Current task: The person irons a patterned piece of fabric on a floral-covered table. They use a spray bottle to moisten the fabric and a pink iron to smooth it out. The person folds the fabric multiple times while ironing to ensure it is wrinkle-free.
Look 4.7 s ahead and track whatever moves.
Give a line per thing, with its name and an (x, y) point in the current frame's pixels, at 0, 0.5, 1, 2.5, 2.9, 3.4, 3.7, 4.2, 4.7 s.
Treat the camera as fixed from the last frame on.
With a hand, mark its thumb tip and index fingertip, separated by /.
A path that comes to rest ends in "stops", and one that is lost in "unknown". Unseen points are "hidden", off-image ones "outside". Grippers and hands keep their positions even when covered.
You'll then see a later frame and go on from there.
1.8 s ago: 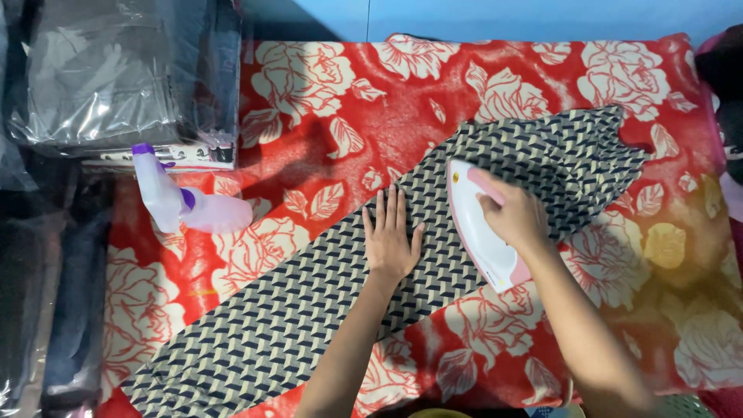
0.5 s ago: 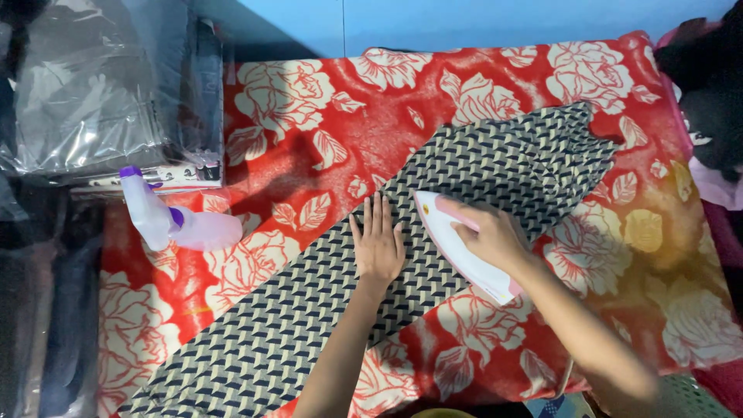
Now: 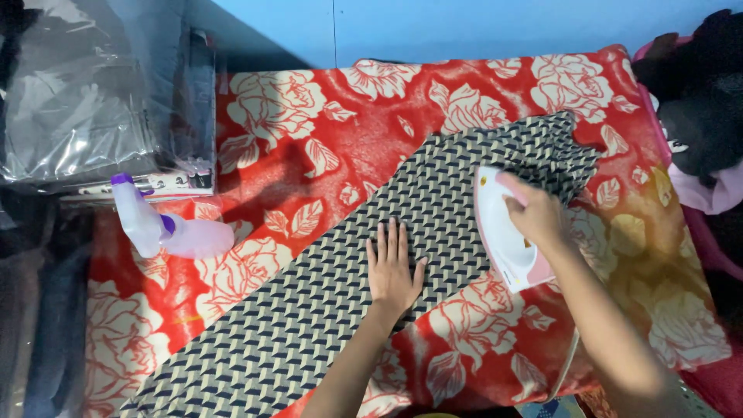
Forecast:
pink and white iron: (512, 228) (500, 203) (492, 198) (556, 209) (535, 187) (538, 200) (507, 248) (418, 269) (373, 282)
left hand: (426, 259)/(403, 226) (423, 258)/(401, 226) (423, 258)/(400, 225) (423, 257)/(400, 224) (421, 257)/(398, 222) (421, 257)/(397, 224) (402, 274)/(376, 243) (303, 314)/(264, 294) (283, 327)/(246, 306)
right hand: (496, 200)/(496, 179) (492, 172)/(493, 152) (472, 171)/(472, 150) (555, 180)/(563, 160) (525, 160)/(528, 138) (530, 169)/(534, 148) (483, 231)/(480, 216) (398, 267)/(384, 239) (344, 272)/(334, 252)

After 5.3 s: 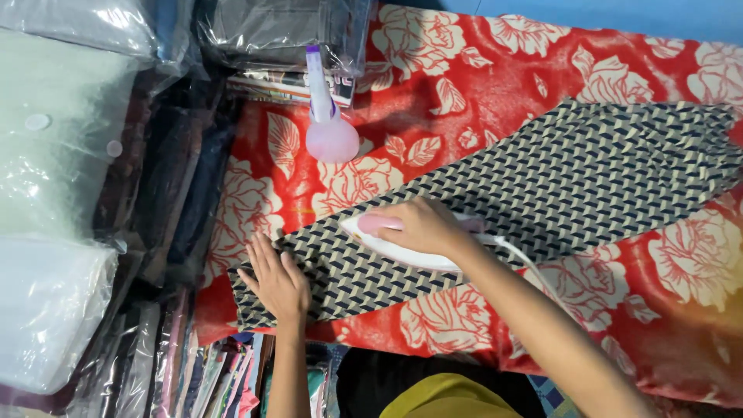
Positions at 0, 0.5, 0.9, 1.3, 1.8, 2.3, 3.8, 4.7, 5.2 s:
pink and white iron: (412, 239) (380, 255) (587, 218) (563, 203) (529, 187) (536, 175) (577, 182) (536, 164) (575, 215)
left hand: (285, 254)/(262, 234) (270, 261)/(253, 238) (297, 239)/(270, 230) (464, 216)/(447, 185) (467, 213)/(445, 183) (453, 215)/(429, 186) (463, 226)/(448, 193) (472, 217)/(454, 183) (474, 218)/(455, 185)
right hand: (380, 232)/(372, 213) (345, 268)/(334, 248) (574, 185)/(575, 167) (540, 170)/(546, 154) (498, 161)/(500, 144) (525, 136)/(532, 127) (566, 157)/(573, 137) (513, 137)/(519, 121) (548, 200)/(543, 182)

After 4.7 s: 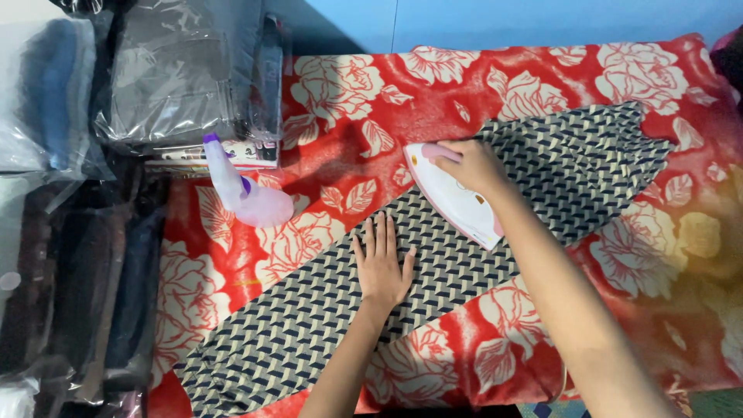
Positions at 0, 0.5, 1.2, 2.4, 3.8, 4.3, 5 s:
pink and white iron: (455, 192) (501, 235) (525, 183) (634, 267) (699, 286) stops
black and cream patterned garment: (427, 244) (427, 244) (427, 244) (427, 244) (516, 196) (512, 204) (498, 207)
left hand: (413, 249)/(390, 218) (415, 250)/(391, 219) (412, 252)/(389, 220) (331, 284)/(297, 264) (430, 241)/(421, 205) (386, 215)/(373, 220) (361, 230)/(344, 234)
right hand: (433, 164)/(436, 146) (478, 221)/(472, 201) (521, 142)/(532, 130) (642, 227)/(652, 214) (434, 292)/(437, 285) (416, 315)/(427, 329) (391, 322)/(399, 338)

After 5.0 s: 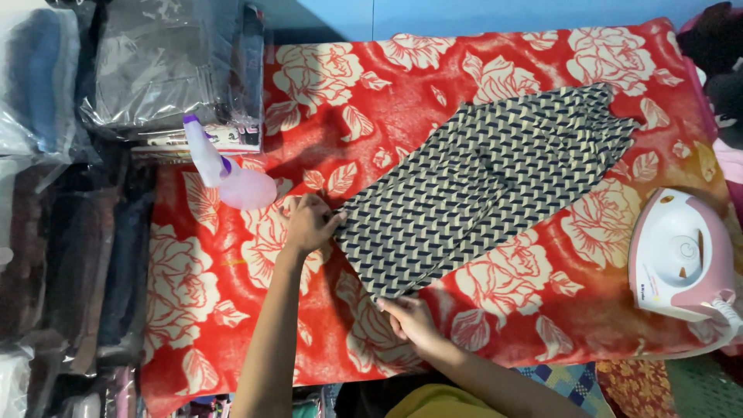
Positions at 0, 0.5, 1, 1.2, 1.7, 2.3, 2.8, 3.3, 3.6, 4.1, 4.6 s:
black and cream patterned garment: (478, 186) (477, 188) (462, 191) (444, 198) (441, 191) (455, 190) (456, 186) (456, 187) (453, 190) (455, 191) (448, 195)
left hand: (346, 215)/(330, 221) (329, 216)/(329, 215) (308, 220)/(307, 221) (287, 227)/(279, 224) (334, 252)/(306, 230) (432, 164)/(421, 142) (423, 140)/(423, 142) (440, 142)/(437, 135) (430, 139)/(427, 133) (420, 134)/(421, 127) (456, 168)/(443, 127)
right hand: (380, 303)/(388, 318) (370, 314)/(380, 325) (350, 320)/(367, 342) (336, 333)/(331, 337) (441, 187)/(448, 161) (435, 133)/(432, 120) (451, 127)/(445, 106) (449, 138)/(441, 125) (448, 136)/(446, 134) (438, 127)/(448, 123) (442, 149)/(444, 121)

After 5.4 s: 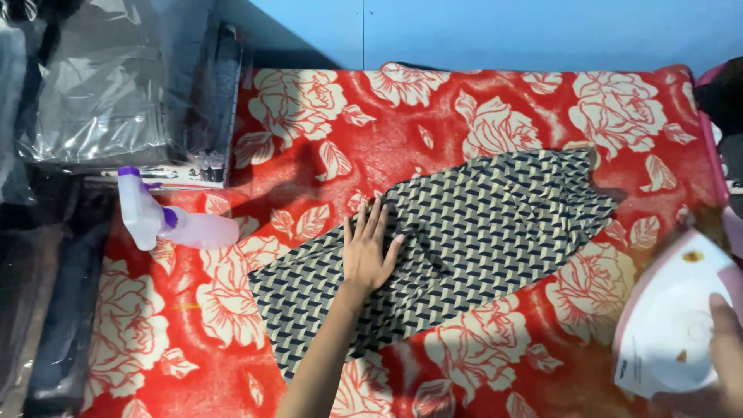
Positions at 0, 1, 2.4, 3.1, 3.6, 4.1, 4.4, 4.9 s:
pink and white iron: (679, 319) (455, 197) (521, 268) (603, 352) stops
black and cream patterned garment: (435, 250) (435, 250) (435, 250) (426, 245) (436, 250) (346, 280) (333, 279) (344, 273)
left hand: (402, 234)/(386, 203) (406, 235)/(384, 201) (406, 231)/(384, 198) (435, 274)/(414, 240) (390, 278)/(378, 251) (286, 287)/(274, 298) (265, 293)/(252, 296) (267, 296)/(254, 308)
right hand: (707, 298)/(710, 268) (431, 179)/(431, 156) (510, 240)/(512, 213) (585, 194)/(603, 219) (561, 204)/(582, 196) (325, 316)/(322, 289) (385, 247)/(390, 218) (408, 217)/(427, 223)

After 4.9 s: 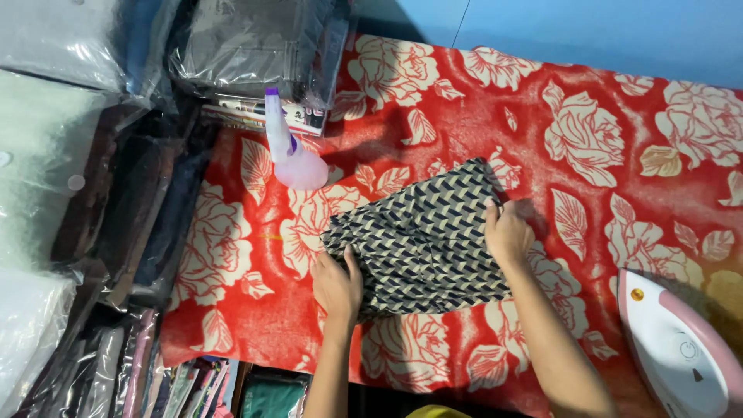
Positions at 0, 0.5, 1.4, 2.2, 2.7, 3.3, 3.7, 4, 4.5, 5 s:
pink and white iron: (683, 351) (683, 351) (683, 351) (670, 316) (539, 257) (552, 245) (514, 223) (511, 216) (618, 245) (506, 214)
black and cream patterned garment: (418, 244) (439, 246) (493, 246) stops
left hand: (348, 249)/(332, 259) (366, 232)/(351, 241) (460, 256)/(446, 216) (420, 215)/(402, 227) (409, 219)/(397, 222) (411, 213)/(394, 223) (402, 214)/(394, 225) stops
right hand: (485, 204)/(499, 214) (509, 219)/(525, 220) (509, 235)/(526, 208) (660, 283)/(688, 309) (489, 257)/(527, 247) (509, 238)/(544, 230) (465, 225)/(500, 215) (467, 217)/(502, 210) (568, 213)/(613, 222) (460, 216)/(493, 205)

